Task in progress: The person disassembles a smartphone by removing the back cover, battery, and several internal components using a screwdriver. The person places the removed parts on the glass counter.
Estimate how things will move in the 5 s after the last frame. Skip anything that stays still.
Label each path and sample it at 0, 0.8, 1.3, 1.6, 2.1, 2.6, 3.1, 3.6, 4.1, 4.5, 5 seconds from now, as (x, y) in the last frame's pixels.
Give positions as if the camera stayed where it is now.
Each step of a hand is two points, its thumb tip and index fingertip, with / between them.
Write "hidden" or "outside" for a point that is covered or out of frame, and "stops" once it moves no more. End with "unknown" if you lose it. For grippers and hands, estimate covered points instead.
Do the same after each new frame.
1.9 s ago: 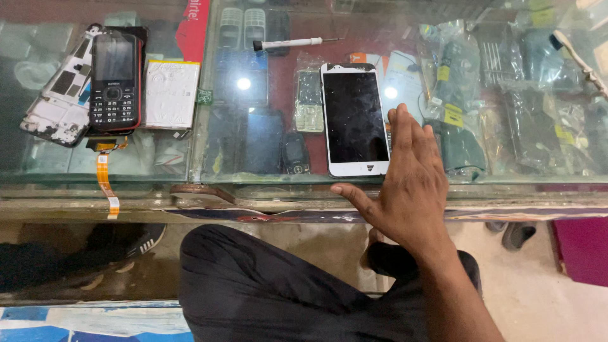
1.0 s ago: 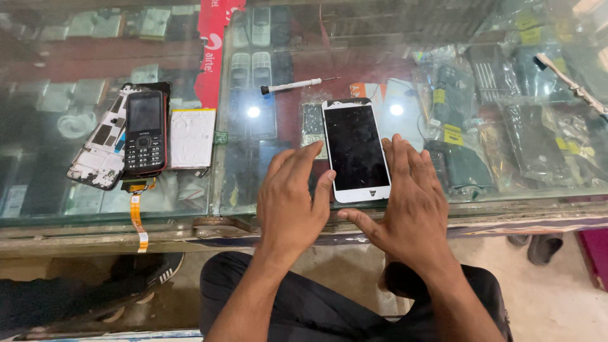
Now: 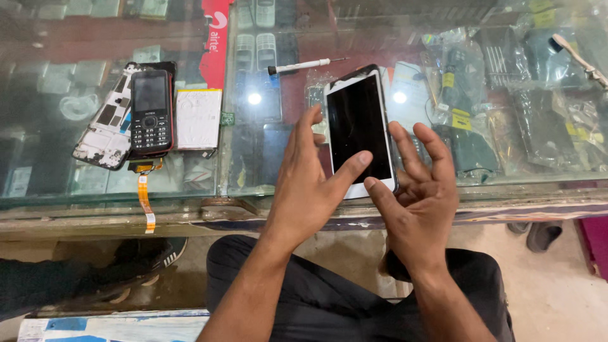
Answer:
white smartphone body: (359, 131) (359, 134) (367, 133) (365, 136) (366, 131) (365, 134) (359, 139) (360, 133) (338, 123) (336, 125) (333, 130)
black phone back cover: hidden (366, 135) (375, 133) (375, 136) (376, 131) (376, 134) (379, 138) (380, 131) (391, 119) (395, 122) (428, 115)
left hand: (366, 159)/(317, 107) (369, 174)/(344, 86) (373, 173)/(348, 88) (366, 169)/(349, 95) (370, 168)/(352, 95) (372, 168)/(357, 93) (365, 169)/(353, 96) (362, 160)/(350, 95) (328, 129)/(347, 100) (341, 146)/(345, 118) (325, 158)/(342, 106)
right hand: (369, 183)/(416, 129) (361, 195)/(371, 116) (366, 194)/(372, 109) (369, 193)/(370, 112) (365, 189)/(370, 108) (368, 191)/(373, 113) (380, 192)/(377, 115) (387, 185)/(382, 113) (425, 150)/(389, 117) (423, 154)/(394, 121) (441, 143)/(455, 99)

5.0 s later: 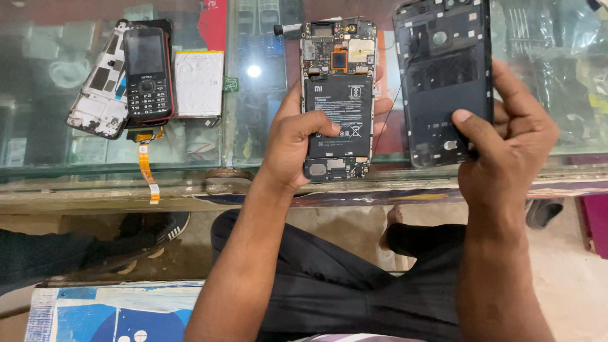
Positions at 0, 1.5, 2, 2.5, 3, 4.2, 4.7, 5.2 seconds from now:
white smartphone body: (338, 99) (328, 96) (325, 105) (327, 102) (337, 87) (334, 85) (337, 86) (340, 86)
black phone back cover: (447, 82) (460, 57) stops
black Mi phone battery: (339, 116) (330, 112) (328, 114) (330, 109) (338, 94) (334, 92) (338, 92) (341, 92)
left hand: (330, 131)/(349, 71) (321, 104)/(325, 61) (323, 107)/(283, 44) (327, 98)/(285, 30) (333, 63)/(319, 43) (335, 70)/(327, 63) unknown
right hand: (459, 115)/(479, 63) (338, 175)/(367, 107) (343, 170)/(372, 104) (365, 159)/(372, 97) (383, 125)/(373, 109) (379, 130)/(373, 126) (376, 120)/(376, 120) (387, 106)/(385, 104)

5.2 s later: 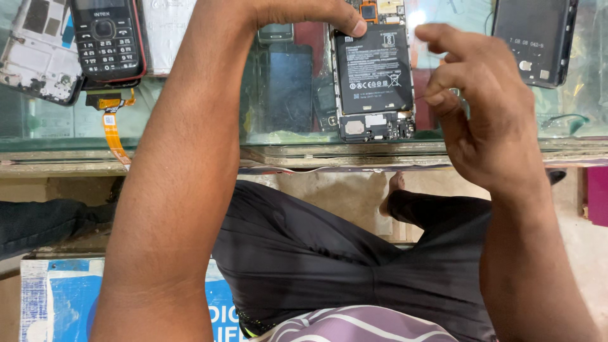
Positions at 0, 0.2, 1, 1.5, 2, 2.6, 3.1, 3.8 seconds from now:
right hand: (431, 93)/(433, 92) (452, 80)/(455, 85) (435, 113)/(436, 94) (380, 128)/(398, 31) (379, 134)/(384, 32) (382, 116)/(390, 53) (380, 111)/(386, 55) (375, 113)/(383, 59)

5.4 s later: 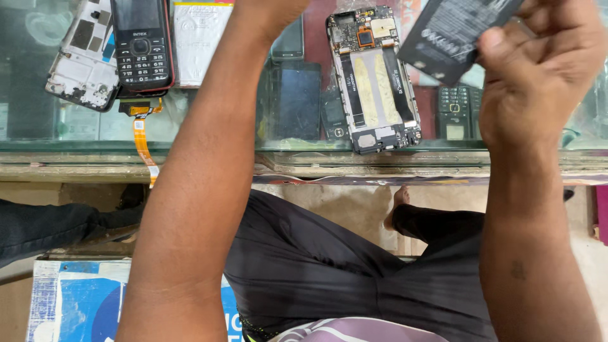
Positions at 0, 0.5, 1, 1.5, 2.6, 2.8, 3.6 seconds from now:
white smartphone body: (373, 81) (370, 77) (367, 80) (371, 93) stops
black Mi phone battery: (458, 30) (463, 45) outside stops
black flex cable with small circuit board: (396, 87) (392, 82) (390, 87) (393, 99) (396, 97) (393, 96) (393, 102)
right hand: (492, 34)/(514, 4) (500, 42)/(506, 20) (485, 81)/(482, 63) (459, 110)/(470, 78) (487, 63)/outside (490, 73)/(492, 41) (470, 89)/(471, 71)

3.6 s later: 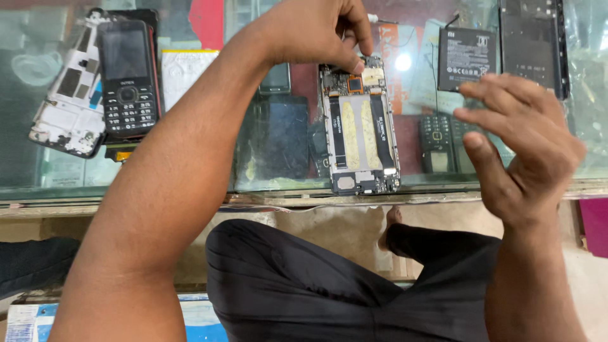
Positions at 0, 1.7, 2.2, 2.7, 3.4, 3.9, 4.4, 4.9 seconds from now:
white smartphone body: (358, 124) (364, 124) (360, 113) (366, 112) (372, 118) stops
white screwdriver with black cap: (374, 19) hidden hidden hidden (508, 78) (491, 81) (491, 76) (492, 74)
black flex cable with small circuit board: (381, 132) (386, 130) (381, 122) (388, 120) (392, 125) stops
left hand: (356, 74)/(364, 54) (364, 38)/(362, 32) (356, 53)/(359, 42) (363, 63)/(349, 42) (360, 62)/(343, 42) stops

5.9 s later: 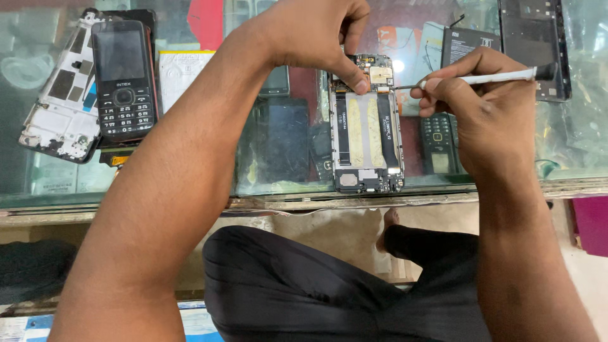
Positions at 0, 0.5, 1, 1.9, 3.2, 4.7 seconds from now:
white smartphone body: (366, 123) (368, 123) (367, 122) (368, 121) (375, 115) (372, 118)
white screwdriver with black cap: (483, 79) (481, 76) (436, 101) (468, 89) (483, 150) (588, 64)
black flex cable with small circuit board: (387, 129) (389, 128) (387, 126) (397, 126) (419, 162) (528, 52)
right hand: (437, 80)/(436, 87) (435, 77)/(435, 75) (407, 93)/(406, 92) (409, 86)/(441, 71) (431, 158)/(443, 139) (557, 41)/(554, 38)

